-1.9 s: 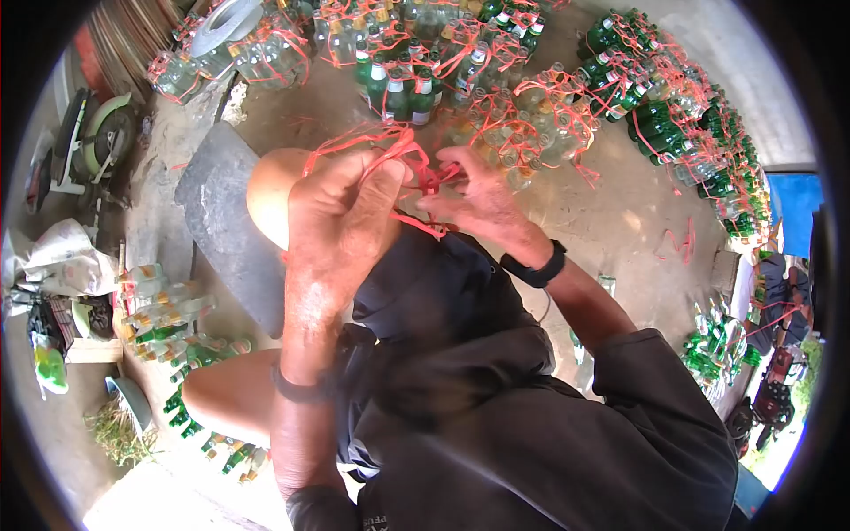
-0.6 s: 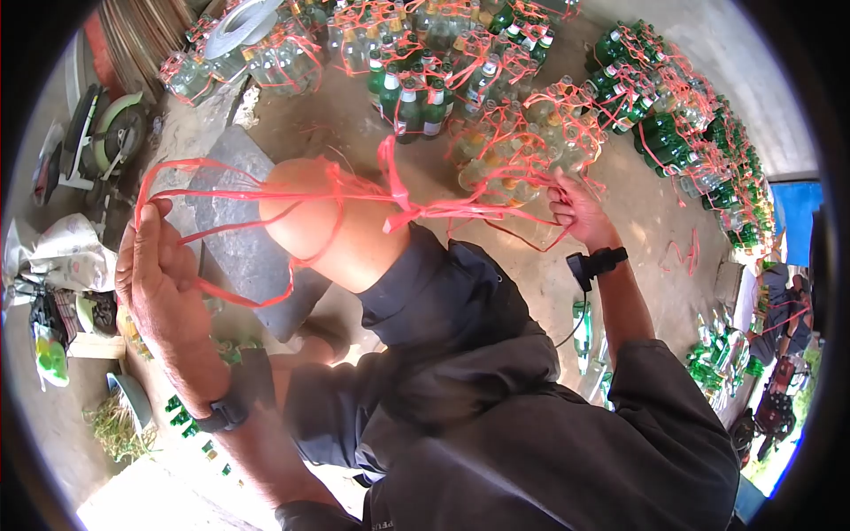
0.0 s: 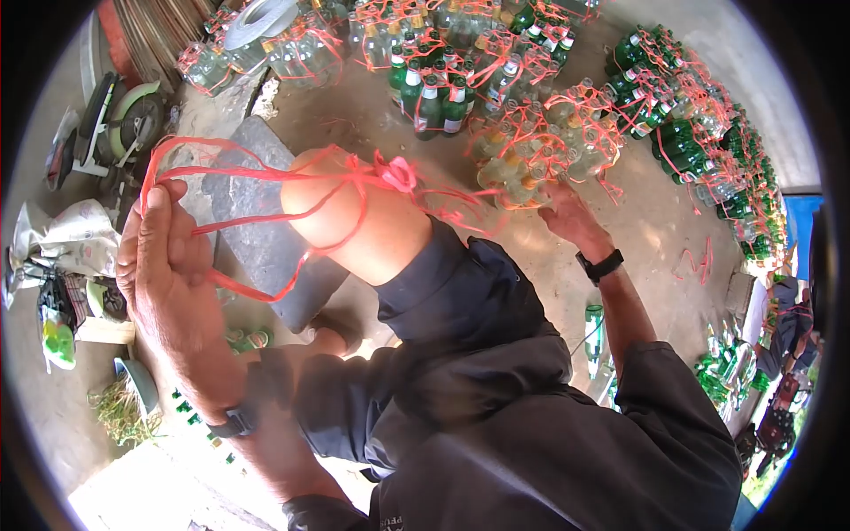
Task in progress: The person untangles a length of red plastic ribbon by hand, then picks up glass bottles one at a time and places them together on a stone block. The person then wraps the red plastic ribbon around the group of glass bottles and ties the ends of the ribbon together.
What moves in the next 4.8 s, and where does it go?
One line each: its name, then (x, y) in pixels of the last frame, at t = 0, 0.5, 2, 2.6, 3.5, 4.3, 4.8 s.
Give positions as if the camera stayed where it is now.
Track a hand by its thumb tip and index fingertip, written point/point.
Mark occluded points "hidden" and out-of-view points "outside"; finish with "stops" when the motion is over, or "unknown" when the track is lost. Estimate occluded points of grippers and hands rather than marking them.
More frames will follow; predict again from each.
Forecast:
red plastic ribbon: (372, 177) (353, 177) (386, 180) (366, 193) (392, 169) (439, 170) (442, 158)
left hand: (149, 191)/(176, 184) (147, 197)/(174, 193) (183, 223)/(204, 225) (85, 268)/(98, 248) (155, 327)/(155, 319) (215, 320)/(214, 312) (209, 299)/(213, 295)
right hand: (544, 205)/(541, 194) (401, 168)/(402, 159) (473, 144)/(476, 124) (471, 175)/(474, 167) (529, 89)/(517, 96) (545, 96)/(533, 107) (557, 92)/(533, 101)

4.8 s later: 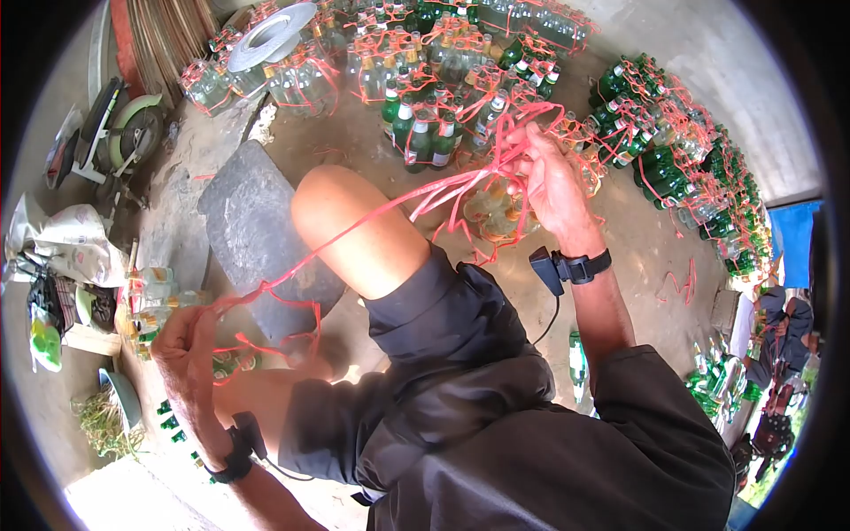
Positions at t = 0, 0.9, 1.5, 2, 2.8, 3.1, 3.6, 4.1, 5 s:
red plastic ribbon: (432, 190) (389, 221) (378, 230) (383, 228) (399, 206) (403, 204) (399, 214) (384, 222) (385, 224)
left hand: (208, 311)/(212, 309) (370, 243)/(363, 227) (367, 251)/(366, 240) (361, 256)/(363, 250) (331, 262)/(344, 258) (325, 265)/(340, 265) (303, 275)/(323, 278) (285, 271)/(303, 277) (288, 282)/(303, 283)
right hand: (537, 128)/(516, 137) (430, 163)/(399, 177) (420, 168)/(394, 180) (433, 166)/(403, 178) (480, 129)/(447, 146) (489, 125)/(457, 138) (530, 108)/(501, 119) (555, 108)/(529, 113) (625, 100)/(604, 101)

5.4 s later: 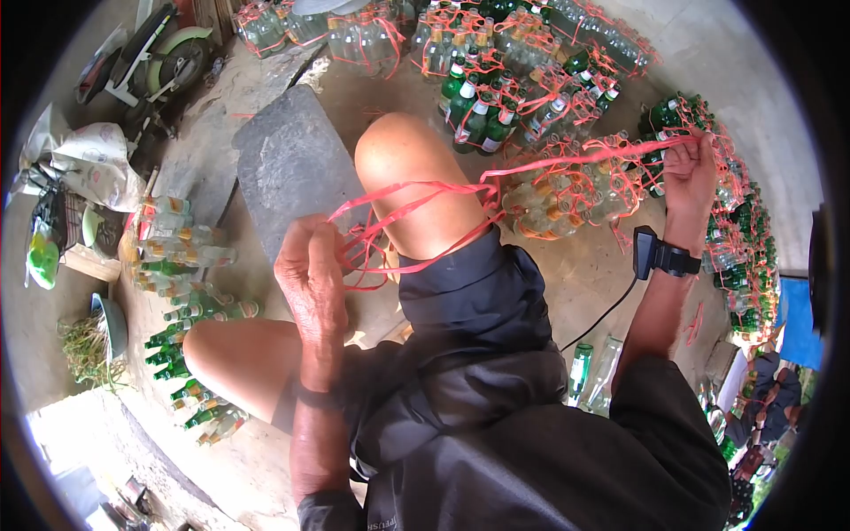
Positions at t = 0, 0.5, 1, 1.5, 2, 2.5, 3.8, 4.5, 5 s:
red plastic ribbon: (471, 187) (455, 167) (457, 169) (475, 157) (468, 169) (417, 136) (410, 157) (406, 167) (406, 167)
left hand: (320, 223)/(335, 227) (341, 221)/(353, 218) (372, 234)/(388, 214) (329, 238)/(350, 210) (305, 230)/(315, 195) (387, 261)/(409, 243) (202, 385)/(199, 377) (212, 381)/(198, 380) (218, 372)/(211, 373)
right hand: (708, 135)/(693, 127) (675, 126)/(660, 116) (644, 94)/(626, 80) (721, 142)/(714, 127) (695, 131)/(684, 120) (450, 188)/(428, 182) (446, 57)/(441, 60) (457, 68)/(458, 68) (404, 110)/(406, 103)

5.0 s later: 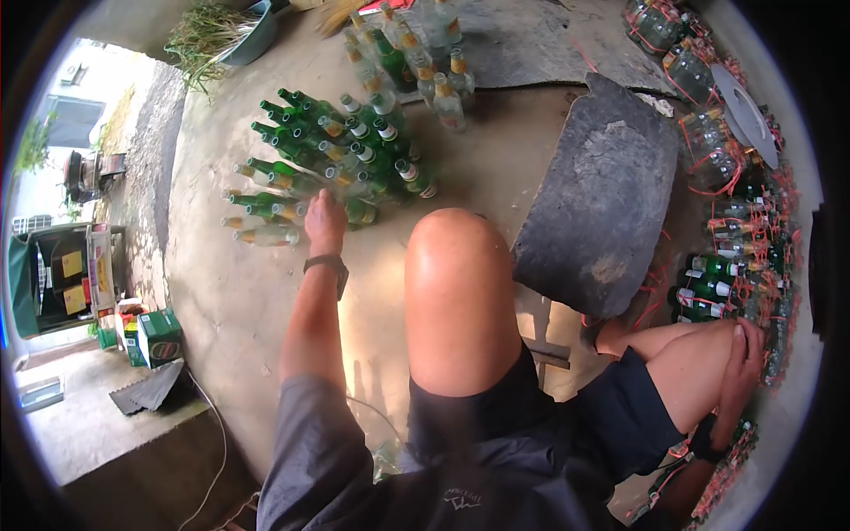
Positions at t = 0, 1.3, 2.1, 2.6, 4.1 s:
green bottle with white neck label: (352, 210) (531, 143) (626, 159) (628, 152) (622, 159)
left hand: (339, 204)/(329, 194) (531, 109)/(503, 91) (642, 132)/(628, 117) (648, 119)/(631, 107) (365, 172)/(360, 158)
right hand: (742, 331)/(742, 320) (743, 344)/(745, 337) (742, 349)/(747, 338) (741, 349)/(746, 339) (740, 337)/(741, 327)

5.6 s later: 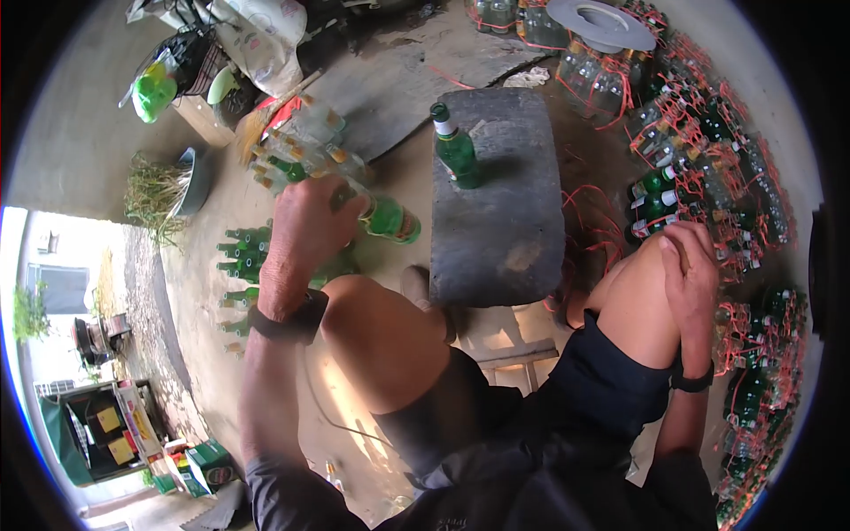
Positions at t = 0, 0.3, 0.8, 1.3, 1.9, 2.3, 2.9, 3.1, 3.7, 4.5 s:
green bottle with white neck label: (384, 218) (452, 196) (505, 162) stops
green bottle with dark 1903 neck label: hidden hidden hidden hidden hidden hidden hidden (322, 278) (328, 273) (437, 200)
left hand: (360, 200)/(345, 192) (439, 166)/(422, 159) (505, 131)/(489, 128) (500, 117)/(487, 114) (493, 118)/(486, 109) (475, 130)/(464, 106) (296, 269)/(294, 259) (307, 275)/(300, 264) (318, 272)/(313, 273) (412, 172)/(402, 160)

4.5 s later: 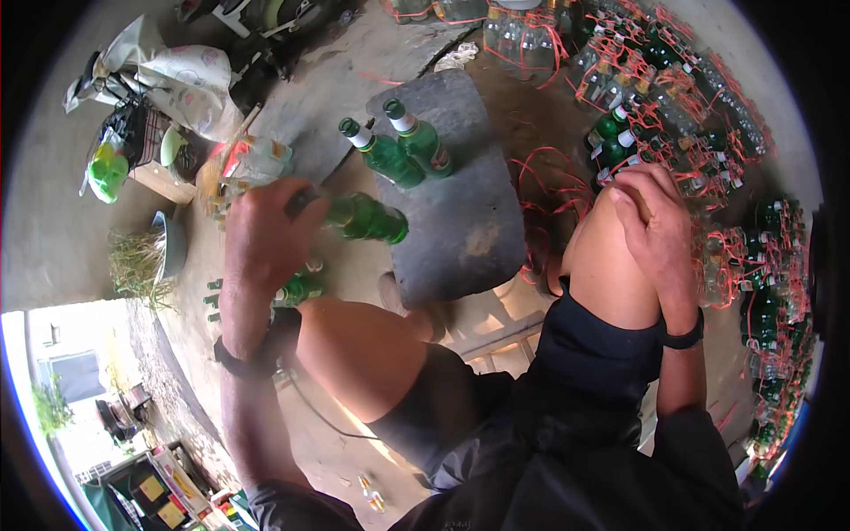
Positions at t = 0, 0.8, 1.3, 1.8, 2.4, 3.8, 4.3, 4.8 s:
green bottle with dark 1903 neck label: (361, 216) (471, 141) (469, 139) (464, 137) (463, 134) (455, 132) stops
left hand: (318, 203)/(310, 194) (462, 103)/(442, 103) (460, 101)/(442, 100) (450, 95)/(436, 96) (447, 96)/(438, 84) (270, 274)/(271, 267) (270, 305)/(260, 293) (279, 295)/(270, 291)
right hand: (622, 191)/(627, 180) (630, 196)/(636, 184) (633, 195)/(639, 182) (631, 194)/(637, 181) (630, 195)/(634, 180) (624, 186)/(619, 172) (613, 179)/(610, 169) (603, 179)/(602, 170)

